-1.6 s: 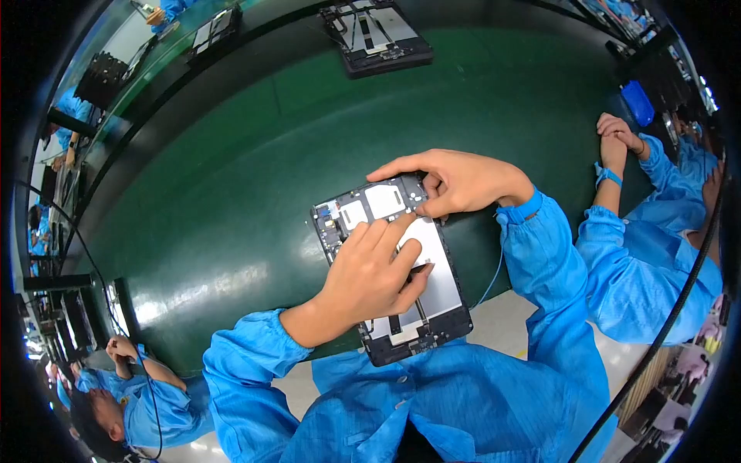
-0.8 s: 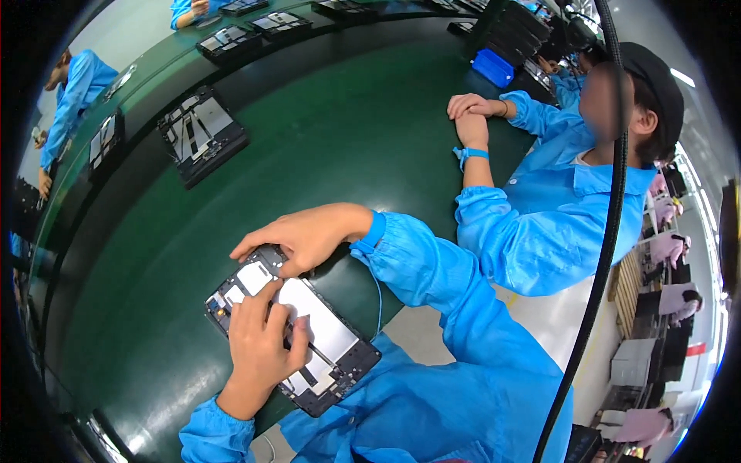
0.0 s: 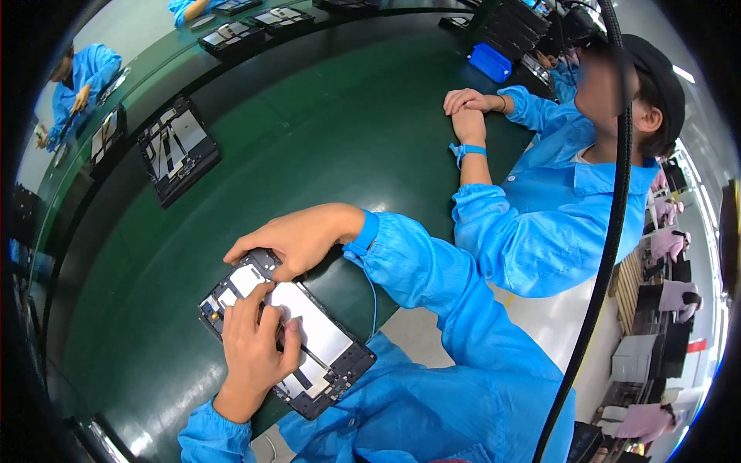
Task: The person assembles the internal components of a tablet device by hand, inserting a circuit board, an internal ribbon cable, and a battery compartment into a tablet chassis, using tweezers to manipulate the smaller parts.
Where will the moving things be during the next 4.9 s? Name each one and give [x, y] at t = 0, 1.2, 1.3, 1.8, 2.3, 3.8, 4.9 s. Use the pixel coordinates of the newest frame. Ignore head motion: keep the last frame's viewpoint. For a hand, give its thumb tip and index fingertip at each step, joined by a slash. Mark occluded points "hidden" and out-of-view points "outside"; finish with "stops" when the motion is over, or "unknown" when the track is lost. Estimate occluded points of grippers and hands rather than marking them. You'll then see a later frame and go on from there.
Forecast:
open tablet chassis with ribbon cables: [287, 331] [275, 316] [276, 322] [278, 322] [277, 318] [274, 316] [252, 329]
left hand: [290, 323]/[278, 316] [219, 318]/[202, 292] [198, 324]/[187, 308] [225, 325]/[205, 298] [224, 320]/[202, 288] [219, 329]/[193, 283] [223, 333]/[183, 348]
right hand: [278, 281]/[229, 262] [279, 261]/[230, 242] [279, 269]/[233, 251] [282, 264]/[238, 247] [283, 257]/[237, 241] [272, 258]/[226, 241] [266, 352]/[251, 344]

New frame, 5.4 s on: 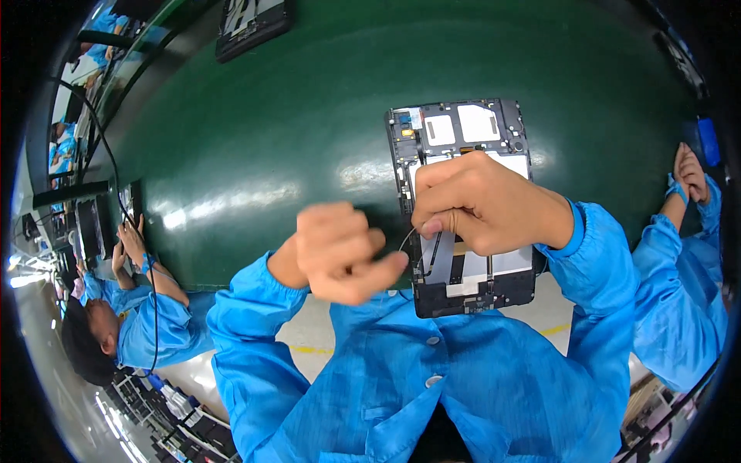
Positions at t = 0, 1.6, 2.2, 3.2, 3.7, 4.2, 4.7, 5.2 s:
left hand: [386, 256]/[396, 260] [404, 284]/[409, 256] [393, 270]/[409, 251] [388, 246]/[407, 228] [387, 248]/[407, 225] [387, 241]/[407, 225] [392, 239]/[408, 218] [393, 219]/[408, 197]
right hand: [434, 221]/[426, 226] [420, 217]/[419, 212] [419, 222]/[411, 218] [421, 214]/[420, 210] [417, 202]/[418, 198] [417, 199]/[414, 196] [422, 175]/[421, 169] [423, 172]/[422, 166]

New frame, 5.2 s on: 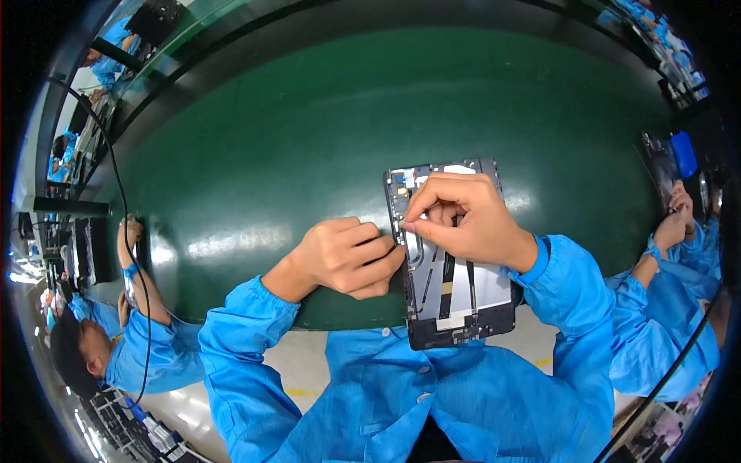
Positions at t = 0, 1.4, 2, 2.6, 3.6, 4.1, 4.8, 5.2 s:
open tablet chassis with ribbon cables: [450, 252] [443, 278] [477, 285] [475, 262] [221, 61] stops
left hand: [386, 265]/[400, 247] [376, 234]/[398, 218] [373, 233]/[391, 219] [425, 339]/[458, 334] [353, 109]/[363, 93] [351, 108]/[361, 99] [357, 109]/[366, 100] unknown
right hand: [412, 225]/[412, 220] [417, 214]/[411, 210] [454, 167]/[443, 145] [480, 128]/[473, 112] [498, 152]/[473, 138] [494, 150]/[475, 142] [479, 149]/[480, 138] [483, 150]/[483, 137]

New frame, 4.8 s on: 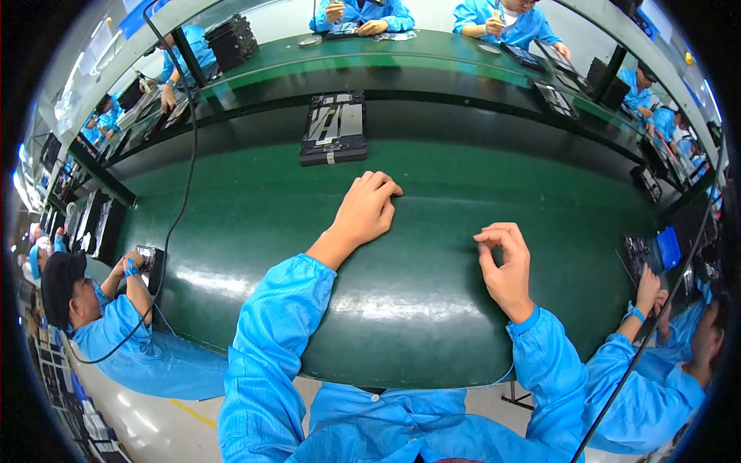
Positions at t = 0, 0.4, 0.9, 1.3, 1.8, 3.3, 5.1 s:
right hand: [477, 247]/[478, 238] [480, 247]/[481, 237] [483, 247]/[486, 232] [481, 246]/[487, 231] [482, 247]/[484, 233] [512, 249]/[511, 234] [527, 248]/[530, 240]

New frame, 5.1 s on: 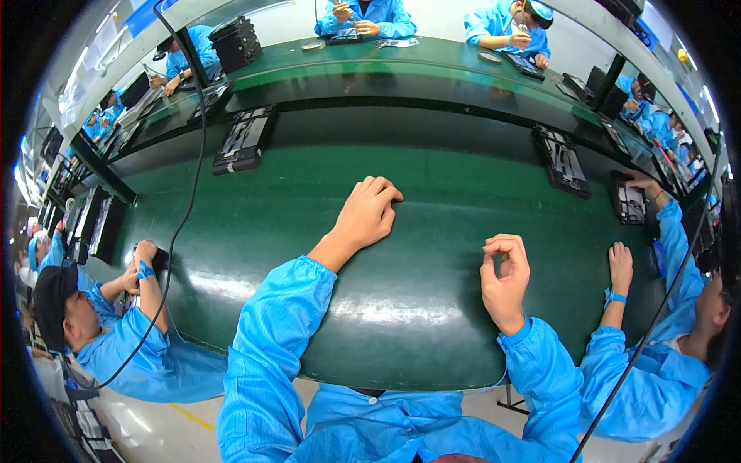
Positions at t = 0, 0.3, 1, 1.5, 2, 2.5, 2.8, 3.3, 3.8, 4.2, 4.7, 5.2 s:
open tablet chassis with ribbon cables: [562, 160] [562, 160] [562, 160] [562, 160] [562, 160] [562, 160] [562, 160] [562, 160] [562, 160] [562, 160] [588, 173] [599, 173]
right hand: [486, 258]/[487, 249] [480, 255]/[487, 250] [488, 257]/[491, 247] [484, 261]/[496, 241] [482, 256]/[499, 232] [465, 256]/[486, 233] [474, 260]/[482, 235] [478, 269]/[482, 238] [493, 260]/[497, 239] [499, 205]/[509, 187] [486, 169]/[501, 155] [503, 173]/[505, 157]

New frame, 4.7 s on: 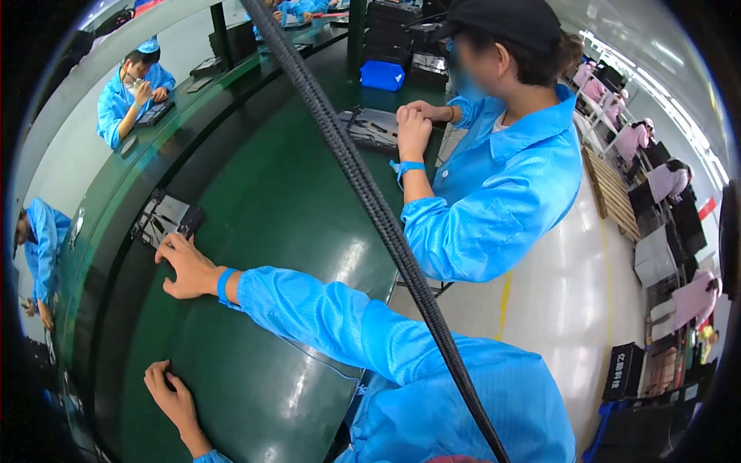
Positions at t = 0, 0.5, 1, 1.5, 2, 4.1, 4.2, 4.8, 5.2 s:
open tablet chassis with ribbon cables: [166, 222] [159, 223] [149, 226] [152, 232] [204, 374] [215, 427] stops
left hand: [167, 378]/[165, 366] [172, 382]/[170, 370] [175, 384]/[171, 374] [176, 381]/[174, 372] [159, 379]/[146, 364] [251, 430]/[213, 379] stops
right hand: [166, 282]/[160, 259] [173, 270]/[157, 265] [166, 247]/[144, 235] [176, 242]/[159, 234] [246, 418]/[240, 411] [241, 381]/[234, 376] [241, 381]/[233, 377] [249, 386]/[237, 381] [248, 389]/[240, 384]

